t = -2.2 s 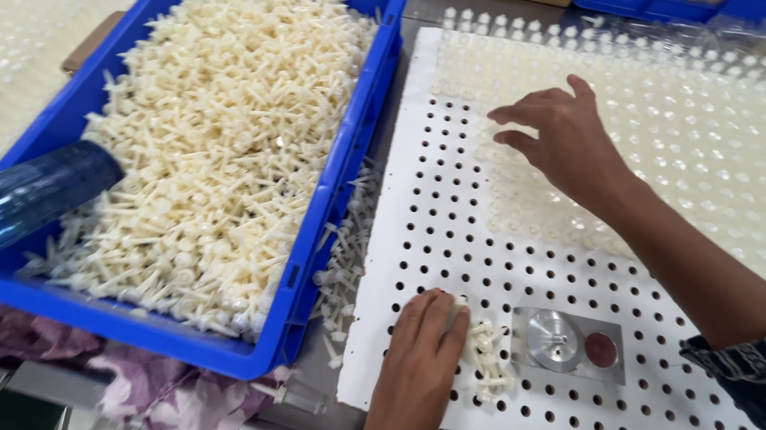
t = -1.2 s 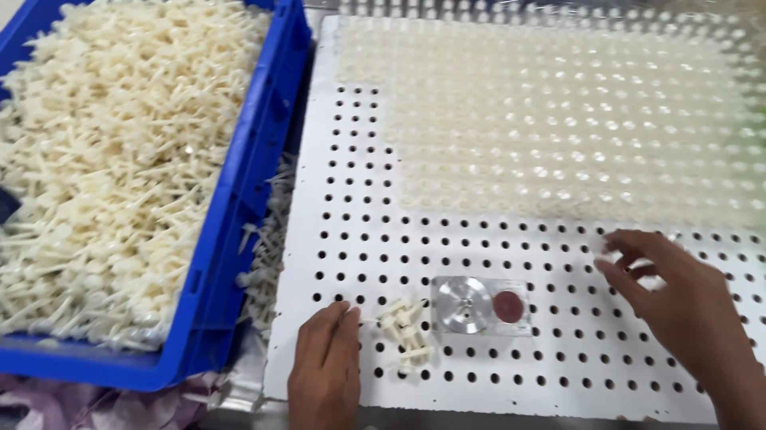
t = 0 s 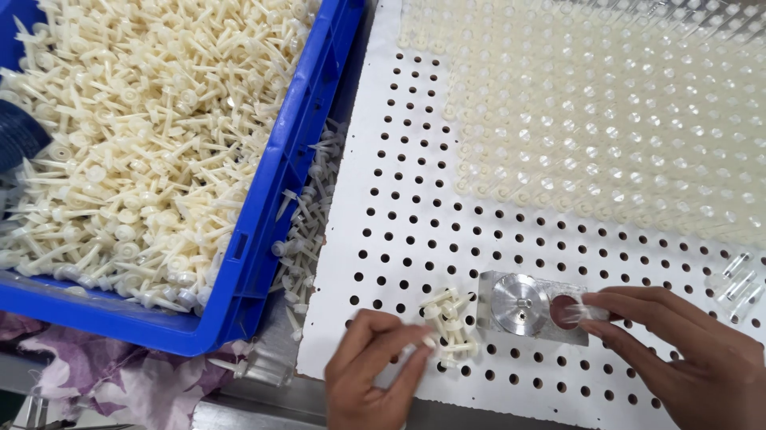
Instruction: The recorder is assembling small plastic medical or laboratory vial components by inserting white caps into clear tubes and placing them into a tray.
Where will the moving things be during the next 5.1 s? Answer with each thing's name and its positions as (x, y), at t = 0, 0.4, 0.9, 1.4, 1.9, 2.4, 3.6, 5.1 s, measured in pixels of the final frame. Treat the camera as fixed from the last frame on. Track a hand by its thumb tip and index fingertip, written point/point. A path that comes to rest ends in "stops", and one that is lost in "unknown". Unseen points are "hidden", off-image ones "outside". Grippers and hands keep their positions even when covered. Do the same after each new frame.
clear plastic tube: (584, 313) (521, 374) (516, 370) (535, 297) (449, 116) hidden hidden hidden
white stemmed cap: (429, 343) (469, 378) (494, 383) (491, 300) (446, 124) hidden hidden hidden
clear plastic tube: (733, 266) (733, 266) (733, 266) (741, 268) (749, 270) (758, 271) (588, 314) (520, 370)
white stemmed cap: hidden hidden hidden hidden hidden hidden (406, 312) (498, 385)
left hand: (426, 347)/(421, 324) (454, 378)/(460, 368) (481, 390)/(479, 381) (461, 364)/(455, 330) (417, 325)/(414, 292) (414, 340)/(430, 310) (404, 336)/(409, 311) (479, 385)/(481, 375)
right hand: (600, 327)/(596, 298) (552, 379)/(547, 353) (534, 369)/(533, 356) (555, 299)/(554, 289) (462, 123)/(457, 106) (745, 271)/(745, 244) (609, 325)/(611, 298) (544, 372)/(540, 354)

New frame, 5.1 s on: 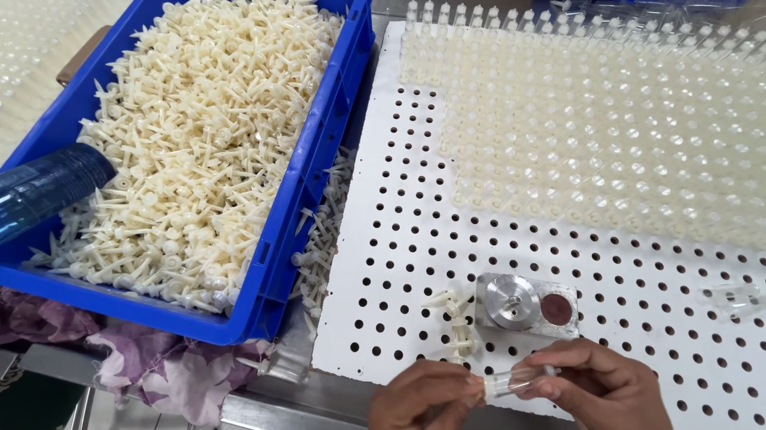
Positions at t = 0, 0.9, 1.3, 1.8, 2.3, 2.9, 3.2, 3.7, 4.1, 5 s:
clear plastic tube: (522, 380) (472, 173) (460, 157) hidden hidden hidden hidden hidden hidden hidden
white stemmed cap: (488, 387) (459, 179) (453, 165) hidden hidden hidden hidden hidden hidden hidden
clear plastic tube: (725, 294) (725, 294) (725, 294) (725, 294) (670, 298) (591, 322) (577, 317) (573, 333) (512, 382) (499, 371)
white stemmed cap: hidden hidden hidden hidden hidden hidden hidden (443, 360) (472, 386) (463, 369)
left hand: (471, 388)/(472, 377) (414, 330)/(399, 296) (416, 332)/(405, 300) (400, 339)/(404, 316) (391, 356)/(399, 342) (413, 337)/(406, 324) (412, 338)/(405, 325) (425, 359)/(428, 346) (455, 382)/(464, 375) (447, 360)/(456, 363)
right hand: (545, 382)/(542, 364) (482, 183)/(481, 170) (474, 172)/(467, 157) (764, 298)/outside (671, 307)/(675, 286) (609, 334)/(607, 308) (590, 332)/(588, 303) (584, 344)/(583, 320) (541, 393)/(536, 366) (529, 379)/(527, 353)

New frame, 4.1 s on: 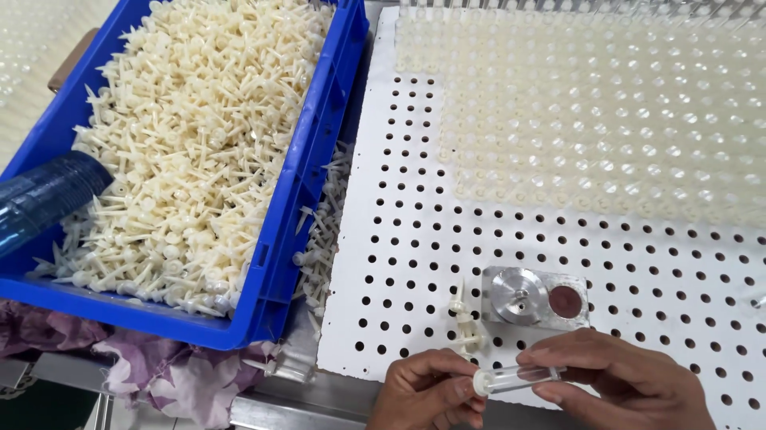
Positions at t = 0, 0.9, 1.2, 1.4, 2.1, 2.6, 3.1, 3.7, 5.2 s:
clear plastic tube: (522, 377) (509, 365) (505, 365) (513, 359) (466, 161) hidden hidden hidden hidden
white stemmed cap: (481, 382) (471, 365) (470, 365) (471, 367) (456, 168) hidden hidden hidden hidden
clear plastic tube: (765, 298) (765, 298) (765, 298) (765, 298) (765, 298) (765, 298) (619, 319) (581, 312) (475, 183)
white stemmed cap: hidden hidden hidden hidden hidden hidden (404, 319) (421, 338) (467, 187)
left hand: (464, 378)/(472, 371) (454, 356)/(465, 359) (453, 351)/(464, 366) (451, 351)/(459, 364) (441, 350)/(422, 325) (454, 336)/(448, 317) (405, 349)/(408, 316) (423, 350)/(416, 329) (422, 324)/(384, 274)
right hand: (552, 389)/(546, 361) (539, 373)/(537, 347) (533, 378)/(531, 348) (542, 361)/(541, 333) (485, 184)/(478, 153) outside (641, 332)/(639, 302) (596, 325)/(592, 300) (490, 195)/(487, 182)

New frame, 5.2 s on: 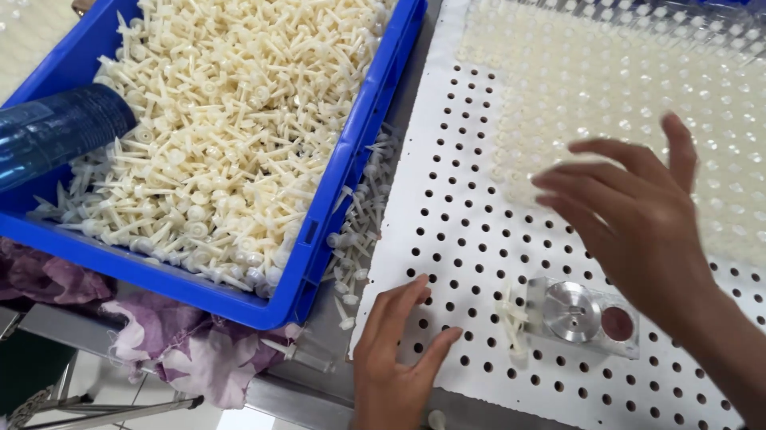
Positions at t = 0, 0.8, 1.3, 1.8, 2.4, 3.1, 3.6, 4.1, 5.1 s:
clear plastic tube: (536, 191) (506, 174) hidden hidden hidden hidden hidden hidden hidden
white stemmed cap: (522, 195) (498, 182) hidden hidden hidden hidden hidden hidden hidden
handful of white caps: hidden hidden hidden (211, 176) (167, 124) (455, 224) (391, 189) hidden hidden
left hand: (456, 334)/(422, 277) (499, 327)/(497, 282) (237, 214)/(177, 171) (215, 179)/(175, 161) (114, 105)/(122, 88) (437, 215)/(445, 190) (394, 193)/(396, 170) (597, 146)/(607, 105) outside
right hand: (547, 206)/(547, 192) (518, 187)/(513, 169) (302, 80)/(310, 8) (192, 154)/(223, 129) (171, 85)/(156, 79) (506, 208)/(478, 182) outside outside outside

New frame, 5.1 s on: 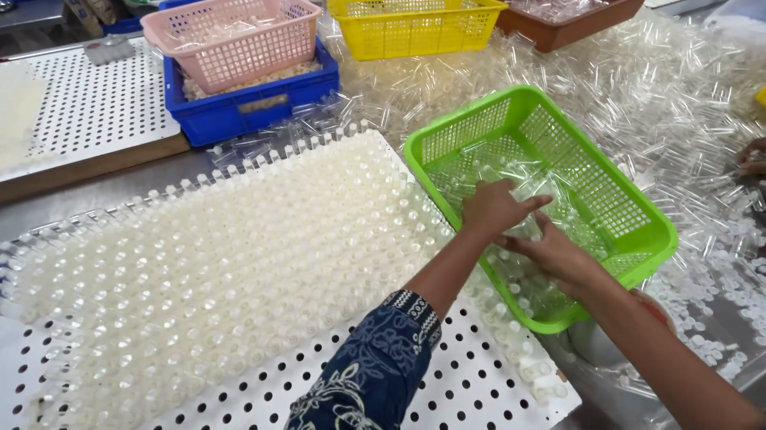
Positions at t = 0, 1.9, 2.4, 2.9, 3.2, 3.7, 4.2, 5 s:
handful of clear tubes: (521, 225) outside stops
right hand: (502, 244)/(540, 214) outside (399, 357)/(387, 339) (461, 421)/(447, 397) outside outside outside outside

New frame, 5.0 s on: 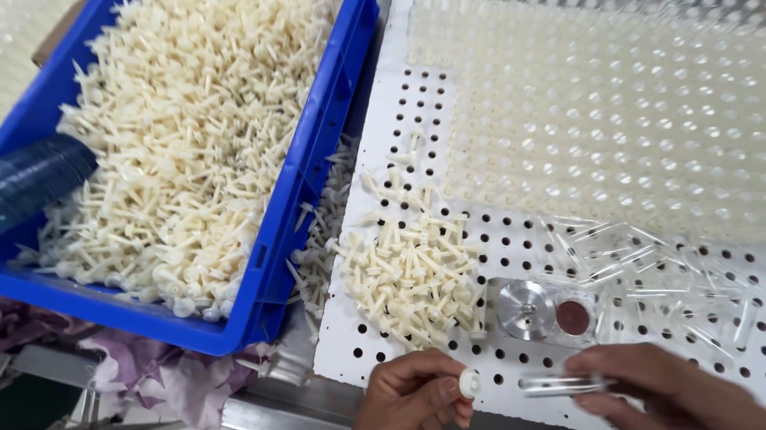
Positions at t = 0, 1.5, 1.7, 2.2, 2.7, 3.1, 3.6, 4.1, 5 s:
clear plastic tube: (565, 385) (550, 207) (458, 66) hidden hidden hidden hidden hidden hidden
white stemmed cap: (468, 382) (518, 206) (449, 75) hidden hidden hidden hidden hidden hidden
clear plastic tube: hidden hidden hidden hidden hidden (596, 379) (600, 325) (615, 358) (530, 396)
white stemmed cap: hidden hidden hidden hidden hidden (412, 334) (414, 344) (453, 392) (509, 405)
left hand: (451, 382)/(459, 371) (446, 368)/(442, 342) (447, 366)/(444, 349) (442, 373)/(433, 357) (423, 367)/(415, 342) (409, 364)/(414, 341) (416, 366)/(415, 348) (440, 391)/(444, 382) (503, 424)/(503, 413)
right hand: (590, 394)/(585, 356) (558, 221)/(563, 197) (469, 77)/(467, 66) (509, 171)/(520, 161) (607, 335)/(599, 298) (604, 398)/(607, 363) (614, 347)/(610, 314) (618, 365)/(621, 342) (551, 380)/(557, 387)

